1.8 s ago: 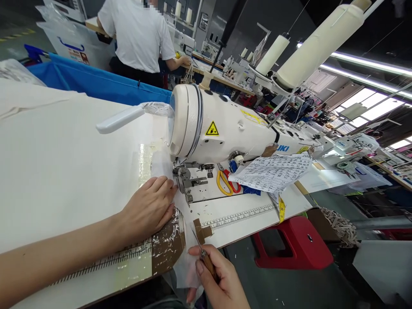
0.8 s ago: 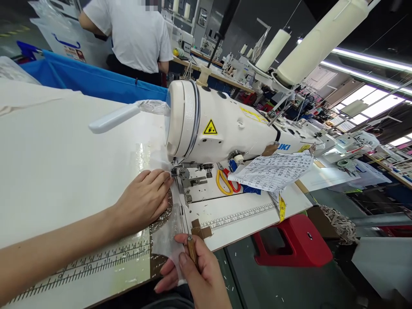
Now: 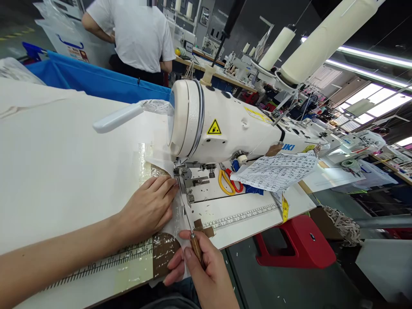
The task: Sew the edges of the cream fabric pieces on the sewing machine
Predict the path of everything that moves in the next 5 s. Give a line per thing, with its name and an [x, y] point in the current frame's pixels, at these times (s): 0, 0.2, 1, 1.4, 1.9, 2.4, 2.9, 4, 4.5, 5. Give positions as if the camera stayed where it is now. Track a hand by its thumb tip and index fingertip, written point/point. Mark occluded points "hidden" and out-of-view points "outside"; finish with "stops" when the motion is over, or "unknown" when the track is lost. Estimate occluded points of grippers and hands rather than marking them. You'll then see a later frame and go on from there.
wooden-handled awl: [194, 240] [192, 235] [187, 209] [186, 199] [184, 199] [183, 197] [183, 195] hidden hidden [202, 252]
sheer cream fabric piece: [175, 215] [174, 212] [167, 217] [176, 200] [174, 200] [173, 199] [174, 197] [183, 237] [186, 241] [184, 245]
left hand: [171, 201]/[179, 188] [171, 198]/[179, 185] [170, 176]/[171, 180] [177, 176]/[172, 180] [178, 175]/[172, 180] [177, 174]/[171, 180] [176, 176]/[171, 178] [163, 192]/[177, 187] [159, 189]/[177, 183] [165, 185]/[177, 182]

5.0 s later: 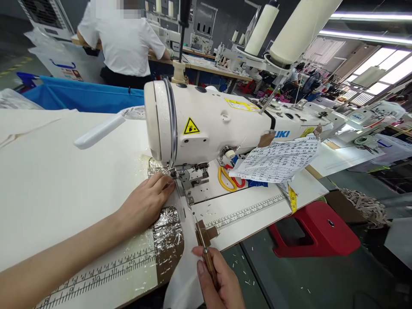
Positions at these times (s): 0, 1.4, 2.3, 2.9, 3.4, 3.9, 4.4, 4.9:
wooden-handled awl: [207, 254] [192, 213] [153, 256] [183, 201] stops
sheer cream fabric piece: [187, 249] [175, 237] [153, 237] [167, 215] stops
left hand: [162, 191]/[175, 185] [165, 198]/[176, 191] [168, 181]/[170, 187] stops
right hand: [199, 255]/[192, 251] [187, 217]/[180, 216] [165, 255]/[149, 237] [187, 209]/[180, 200] [187, 207]/[181, 198] stops

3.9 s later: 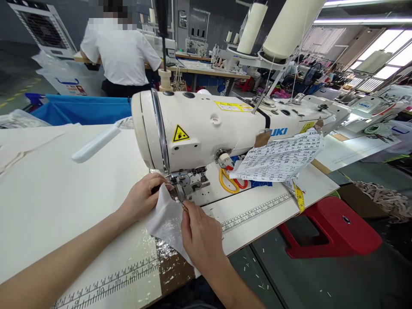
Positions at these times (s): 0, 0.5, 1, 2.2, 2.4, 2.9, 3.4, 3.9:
wooden-handled awl: [183, 206] [183, 206] [183, 205] [182, 207] [183, 207] [183, 205] [196, 270] [198, 264]
sheer cream fabric piece: [168, 221] [167, 221] [167, 222] [170, 224] [169, 223] [168, 223] [174, 249] [177, 245]
left hand: [169, 186]/[169, 191] [169, 185]/[169, 191] [169, 185]/[169, 190] [168, 188]/[170, 187] [169, 187]/[168, 189] [167, 187]/[172, 191] [167, 202]/[177, 195] [166, 207]/[176, 195]
right hand: [188, 212]/[181, 203] [188, 213]/[181, 204] [187, 213]/[181, 201] [186, 213]/[181, 203] [185, 213]/[181, 203] [186, 211]/[183, 199] [204, 280]/[189, 264] [205, 275]/[189, 252]

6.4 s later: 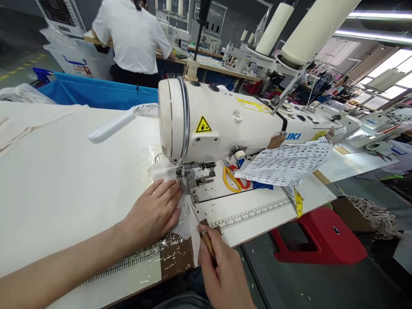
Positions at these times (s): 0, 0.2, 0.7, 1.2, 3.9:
wooden-handled awl: [204, 235] [214, 232] [213, 231] [211, 229] [144, 228]
sheer cream fabric piece: [178, 209] [171, 194] [167, 185] [163, 179] [135, 158]
left hand: [178, 206]/[184, 192] [177, 208]/[184, 194] [178, 208]/[185, 193] [179, 210]/[185, 195] outside
right hand: [204, 241]/[194, 227] [211, 237]/[202, 225] [211, 236]/[202, 224] [209, 233]/[202, 220] [117, 233]/[121, 221]

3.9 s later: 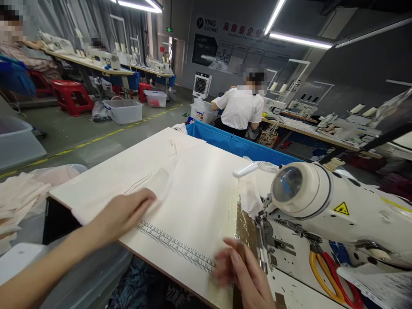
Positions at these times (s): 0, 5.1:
sheer cream fabric piece: [156, 185] [253, 281]
left hand: [150, 201]/[153, 204] [259, 247]/[263, 238]

